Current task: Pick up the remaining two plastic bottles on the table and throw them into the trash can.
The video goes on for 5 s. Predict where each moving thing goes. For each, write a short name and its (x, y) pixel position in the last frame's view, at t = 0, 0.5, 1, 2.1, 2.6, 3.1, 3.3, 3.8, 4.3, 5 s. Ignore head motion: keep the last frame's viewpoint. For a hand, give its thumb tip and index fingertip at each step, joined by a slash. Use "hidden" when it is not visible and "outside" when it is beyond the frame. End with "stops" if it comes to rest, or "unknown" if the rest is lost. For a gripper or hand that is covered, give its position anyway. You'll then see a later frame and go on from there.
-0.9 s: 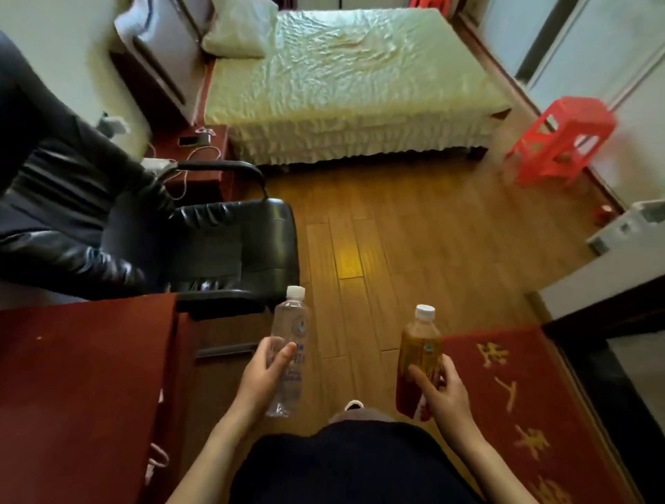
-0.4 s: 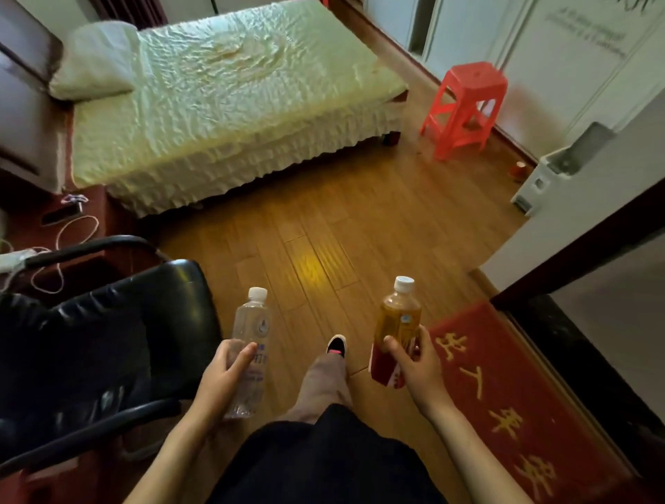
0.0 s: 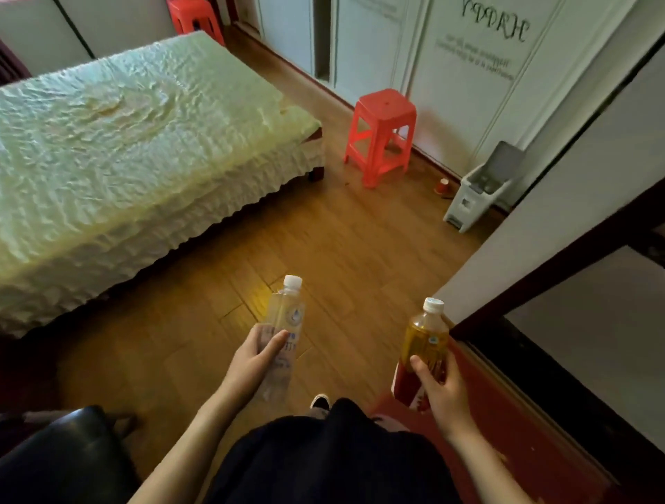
clear plastic water bottle: (282, 338) (387, 193) (385, 128) (498, 73) (502, 116) (486, 174) (486, 182) (485, 191) (489, 174) (489, 174)
plastic bottle with yellow and red label: (422, 355) (478, 224) (486, 121) (551, 95) (537, 133) (512, 174) (511, 175) (505, 179) (504, 173) (486, 177)
left hand: (288, 333)/(285, 329) (392, 191)/(388, 193) (391, 123)/(381, 132) (502, 72)/(494, 78) (502, 119)/(498, 119) (491, 172)/(482, 178) (493, 179)/(482, 186) (487, 192)/(479, 191) (484, 170)/(485, 168) (472, 172)/(470, 172)
right hand: (412, 355)/(419, 344) (471, 227)/(476, 228) (483, 117)/(485, 129) (548, 94)/(552, 104) (533, 132)/(536, 140) (510, 175)/(511, 180) (508, 176)/(509, 180) (502, 178)/(503, 185) (502, 173)/(502, 180) (489, 175)/(484, 182)

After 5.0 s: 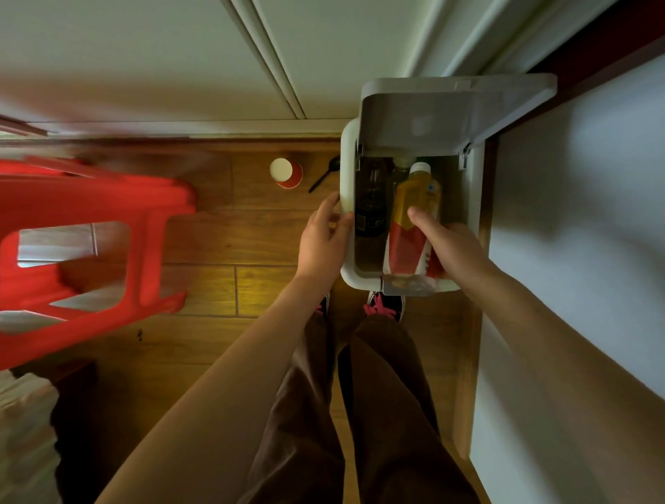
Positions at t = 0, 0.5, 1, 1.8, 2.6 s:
plastic bottle with yellow and red label: (414, 227) (394, 212) (374, 216) (375, 215) hidden
grey hinged trash can lid: (436, 112) (436, 112) (436, 112) (431, 131) (408, 201)
left hand: (348, 212)/(339, 192) (347, 213)/(347, 208) (348, 212)/(349, 224) (347, 224)/(352, 224) (343, 232)/(346, 225)
right hand: (413, 209)/(410, 225) (389, 201)/(395, 219) (367, 219)/(388, 208) (523, 113)/(493, 120) (423, 273)/(434, 224)

